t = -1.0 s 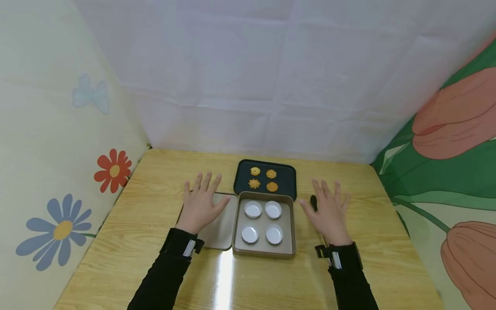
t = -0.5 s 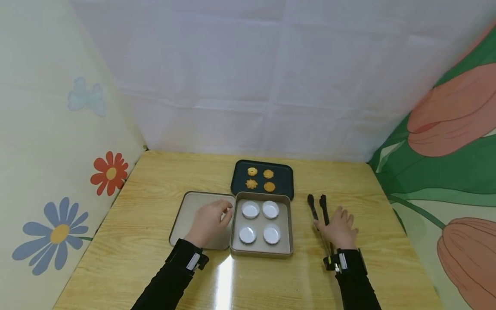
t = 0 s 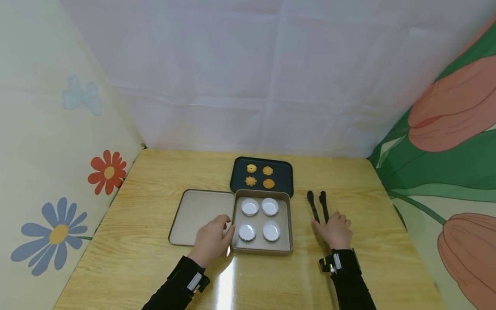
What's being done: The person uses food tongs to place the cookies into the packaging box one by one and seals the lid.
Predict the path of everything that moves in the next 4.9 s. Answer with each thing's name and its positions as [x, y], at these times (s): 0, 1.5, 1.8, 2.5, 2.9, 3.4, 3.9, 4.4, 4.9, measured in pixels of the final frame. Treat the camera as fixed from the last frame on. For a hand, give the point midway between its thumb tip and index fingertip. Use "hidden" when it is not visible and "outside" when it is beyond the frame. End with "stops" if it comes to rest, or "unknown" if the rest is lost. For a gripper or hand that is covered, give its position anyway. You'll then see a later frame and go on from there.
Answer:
black-tipped food tongs: [323, 225] [300, 185] [298, 186] [294, 183] [294, 181] [285, 196] [278, 206] [280, 186] [275, 178]
round orange cookie: [268, 183] [268, 183] [268, 183] [270, 181] [270, 177] [255, 190] [251, 204] [249, 209] [249, 209]
right hand: [319, 222] [294, 191] [290, 192] [286, 191] [287, 188] [278, 199] [272, 211] [270, 190] [263, 182]

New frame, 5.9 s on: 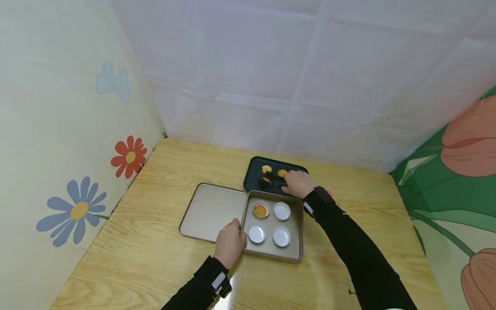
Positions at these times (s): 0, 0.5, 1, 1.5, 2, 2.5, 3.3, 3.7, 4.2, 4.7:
black-tipped food tongs: [289, 182] [304, 189] [312, 215] [310, 217] [314, 183] [307, 179] [307, 178] [309, 183] [292, 226] [291, 230]
star-shaped cookie: [267, 179] [275, 179] [282, 205] [281, 207] [281, 212] stops
scalloped golden cookie: [282, 172] [282, 172] [282, 172] [282, 172] [282, 172] [283, 172] [286, 172] [278, 172] [257, 220] [256, 226]
right hand: [277, 186] [295, 192] [303, 219] [301, 220] [305, 186] [299, 184] [299, 183] [300, 186] [283, 229] [281, 233]

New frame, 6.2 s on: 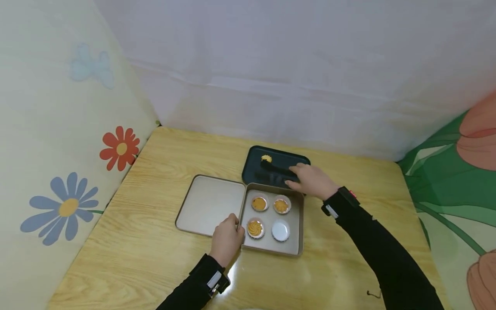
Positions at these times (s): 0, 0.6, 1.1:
black-tipped food tongs: [295, 176] [294, 163] [291, 162]
right hand: [282, 177] [284, 167] [281, 167]

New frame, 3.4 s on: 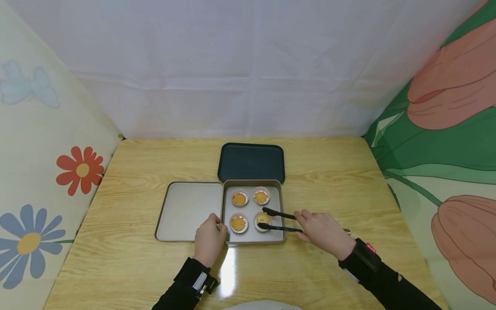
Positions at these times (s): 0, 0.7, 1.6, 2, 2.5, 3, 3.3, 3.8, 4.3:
black-tipped food tongs: [298, 224] [320, 189] [318, 202] [316, 204] stops
left hand: [213, 227] [213, 227] [214, 228] [214, 228] [214, 228] [214, 227] [203, 222] [205, 244] [206, 242]
right hand: [289, 226] [310, 187] [310, 200] [308, 203] [308, 204] [309, 204] [312, 190] [300, 175] [277, 185]

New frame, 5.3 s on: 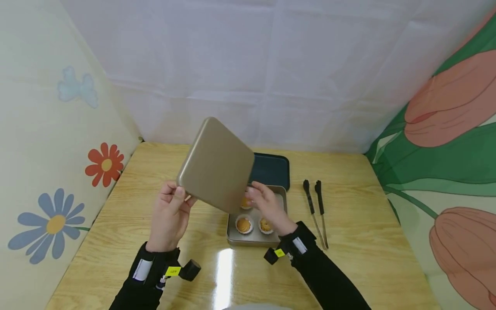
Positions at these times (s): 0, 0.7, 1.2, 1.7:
square metal box lid: [217, 166] [261, 195] [260, 210] [258, 211]
left hand: [177, 188] [219, 204] [224, 222] [223, 224]
right hand: [244, 188] [284, 188] [282, 203] [279, 205]

